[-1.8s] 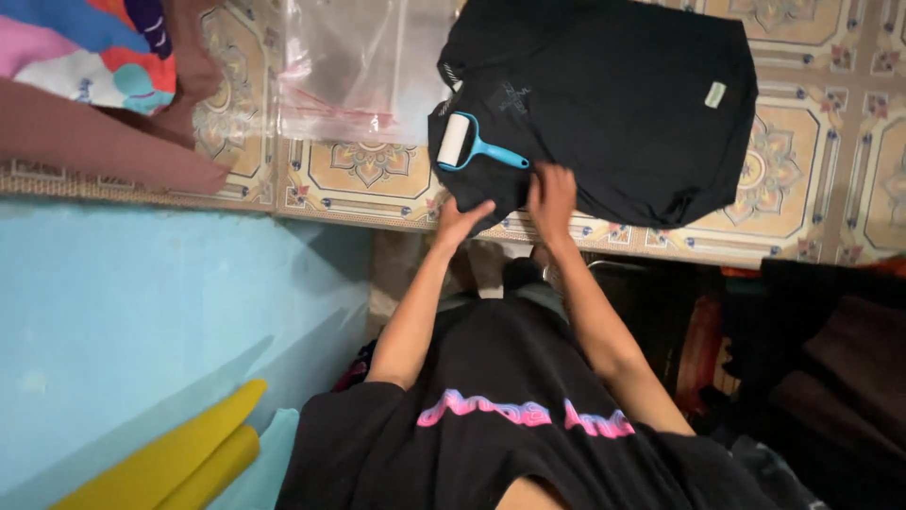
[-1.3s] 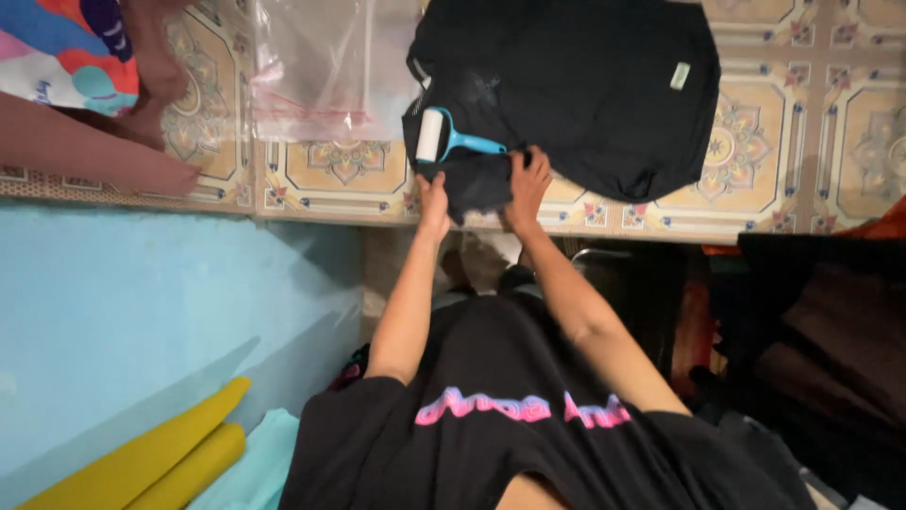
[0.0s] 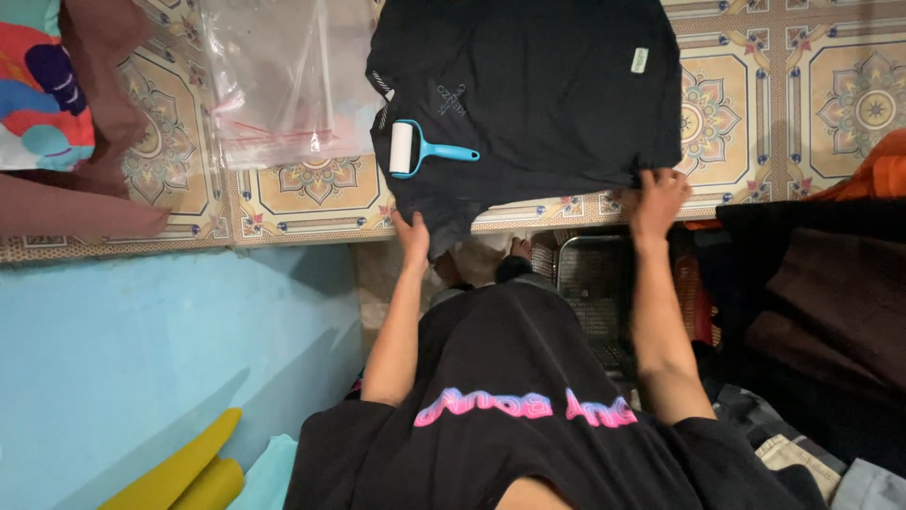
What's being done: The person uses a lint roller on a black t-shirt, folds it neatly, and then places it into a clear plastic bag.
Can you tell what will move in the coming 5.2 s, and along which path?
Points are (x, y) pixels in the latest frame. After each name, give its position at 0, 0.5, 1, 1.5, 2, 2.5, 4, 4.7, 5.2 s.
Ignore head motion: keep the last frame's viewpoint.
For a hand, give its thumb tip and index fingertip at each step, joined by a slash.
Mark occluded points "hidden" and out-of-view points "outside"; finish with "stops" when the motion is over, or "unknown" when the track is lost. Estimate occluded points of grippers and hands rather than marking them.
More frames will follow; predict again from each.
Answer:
blue lint roller: (419, 149) (419, 149) (415, 156) (532, 168) (470, 158) (589, 183) (601, 143) (610, 177) (569, 154)
left hand: (417, 207)/(392, 207) (463, 222)/(455, 201) (397, 195)/(376, 161) (457, 185)/(445, 139) (428, 192)/(415, 138) (487, 210)/(473, 157) (559, 205)/(552, 141) (551, 221)/(553, 151) (557, 211)/(540, 149)
right hand: (637, 193)/(634, 174) (667, 185)/(667, 183) (434, 170)/(425, 146) (554, 179)/(546, 165) (492, 169)/(483, 156) (611, 199)/(607, 184) (609, 168)/(618, 152) (623, 201)/(630, 186) (585, 175)/(592, 156)

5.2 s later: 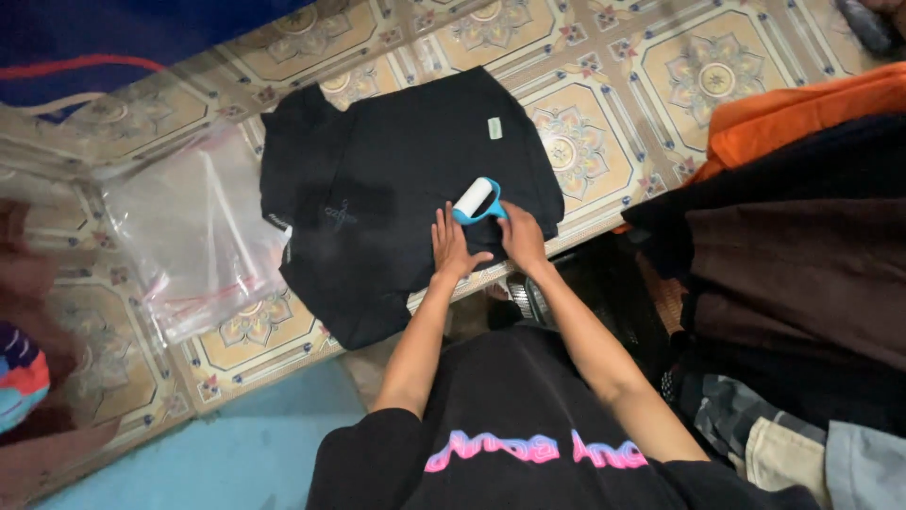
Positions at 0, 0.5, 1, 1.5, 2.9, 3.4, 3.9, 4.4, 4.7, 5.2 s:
black t-shirt: (405, 195) (405, 195) (405, 195) (398, 193) (429, 215) (440, 244) (437, 221) (350, 101) (395, 145) (403, 160)
blue lint roller: (481, 204) (515, 209) (497, 190) (491, 193) (464, 131) (496, 165) (472, 89) (508, 68) (516, 153) (459, 179)
left hand: (493, 257)/(455, 209) (480, 240)/(460, 200) (461, 229)/(443, 198) (454, 242)/(442, 210) (376, 199)/(345, 170) (386, 258)/(354, 218) (336, 210)/(318, 199) (303, 190)/(264, 188) (371, 273)/(349, 260) (372, 247)/(366, 241)
right hand: (498, 221)/(498, 202) (523, 232)/(530, 213) (499, 216)/(510, 204) (492, 213)/(501, 204) (465, 162)/(476, 135) (505, 190)/(514, 177) (476, 129)/(490, 119) (509, 118)/(511, 95) (525, 189)/(530, 163) (465, 204)/(473, 180)

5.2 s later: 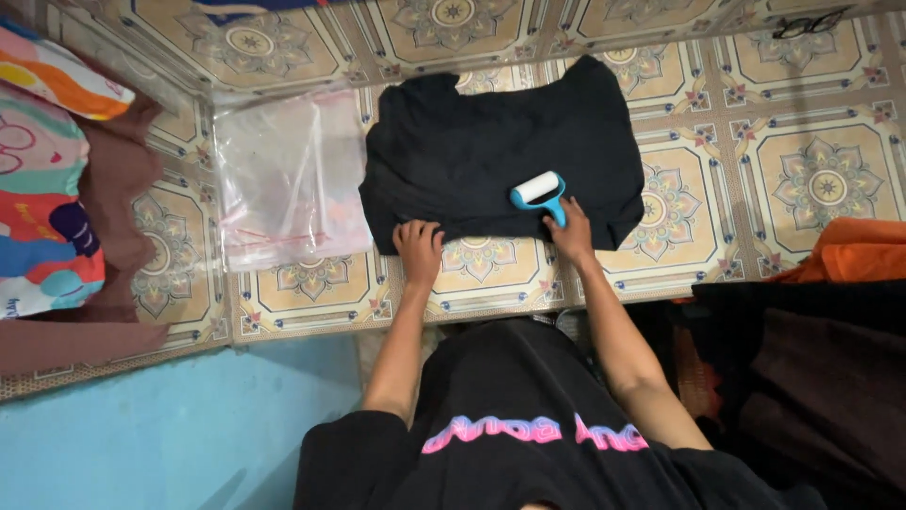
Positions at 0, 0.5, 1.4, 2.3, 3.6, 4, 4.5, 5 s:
black t-shirt: (498, 162) (504, 170) (498, 179) stops
blue lint roller: (542, 195) (589, 207) (507, 232) (420, 208) (387, 221) (425, 234) (415, 237) (460, 241)
left hand: (444, 232)/(439, 225) (453, 272)/(449, 264) (415, 279)/(414, 267) (429, 269)/(395, 243) (408, 290)/(396, 277) (402, 290)/(381, 268) (391, 285)/(354, 263) (438, 255)/(435, 227)
right hand: (541, 220)/(555, 200) (581, 231)/(602, 214) (529, 246)/(533, 228) (451, 227)/(439, 207) (426, 235)/(406, 217) (465, 242)/(447, 229) (462, 256)/(437, 231) (498, 244)/(480, 231)

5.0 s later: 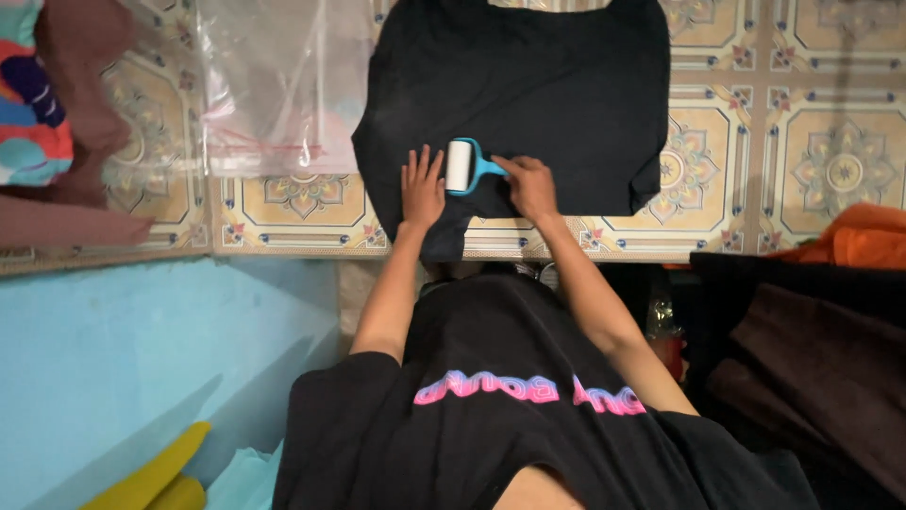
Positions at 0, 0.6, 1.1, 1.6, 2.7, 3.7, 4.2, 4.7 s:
blue lint roller: (469, 167) (596, 189) (554, 156) (620, 180) (621, 92) (603, 118) (607, 155) (513, 90)
left hand: (441, 182)/(442, 151) (450, 181)/(448, 151) (509, 203)/(499, 155) (515, 201)/(510, 155) (544, 190)/(546, 149) (473, 173)/(454, 139) (478, 192)/(461, 153) (469, 172)/(456, 141)
right hand: (507, 176)/(491, 160) (627, 222)/(620, 196) (582, 182)/(579, 162) (636, 216)/(641, 193) (613, 130)/(632, 106) (614, 155)/(622, 132) (620, 194)/(625, 169) (536, 127)/(534, 96)

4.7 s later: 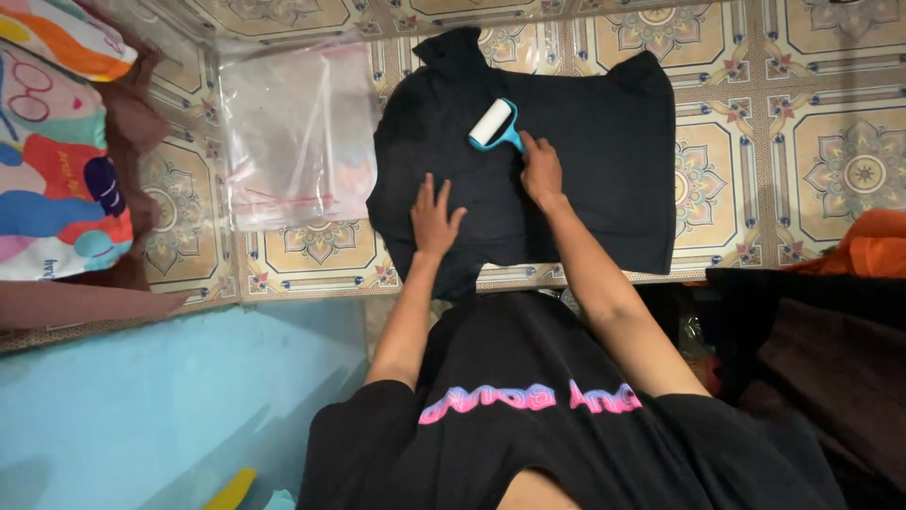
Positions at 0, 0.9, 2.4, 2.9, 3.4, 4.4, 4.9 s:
blue lint roller: (498, 127) (436, 126) (414, 104) (502, 149) (508, 116) (558, 129) (583, 117)
left hand: (465, 209)/(450, 181) (441, 202)/(409, 170) (398, 144)/(384, 113) (429, 166)/(401, 129) (475, 175)/(441, 128) (519, 169)/(502, 116) (540, 165)/(529, 112)
right hand: (526, 160)/(520, 131) (470, 166)/(457, 131) (443, 132)/(434, 109) (534, 177)/(524, 153) (532, 150)/(528, 122) (553, 166)/(566, 146) (574, 155)/(589, 135)

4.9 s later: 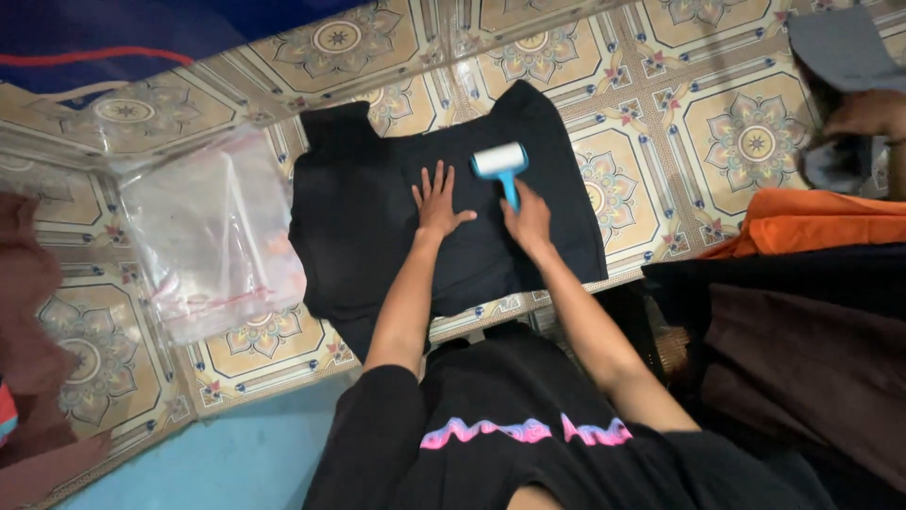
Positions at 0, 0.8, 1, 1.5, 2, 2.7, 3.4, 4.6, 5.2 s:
black t-shirt: (444, 215) (444, 215) (444, 215) (446, 238) (450, 237) (454, 219) (421, 187) (423, 214) (415, 232)
blue lint roller: (501, 166) (437, 161) (407, 190) (399, 203) (352, 155) (452, 156) (386, 249) (411, 311) (339, 308)
left hand: (475, 215)/(451, 168) (406, 211)/(379, 188) (396, 221)/(363, 197) (382, 239)/(336, 214) (392, 238)/(339, 215) (407, 238)/(378, 187) (412, 300)/(408, 294) (354, 332)/(339, 299) (330, 346)/(306, 328)
right hand: (502, 203)/(511, 180) (457, 195)/(460, 173) (435, 211)/(427, 189) (428, 226)/(417, 204) (374, 183)/(370, 159) (472, 185)/(470, 164) (419, 273)/(410, 252) (450, 320)/(430, 306) (378, 319)/(359, 305)

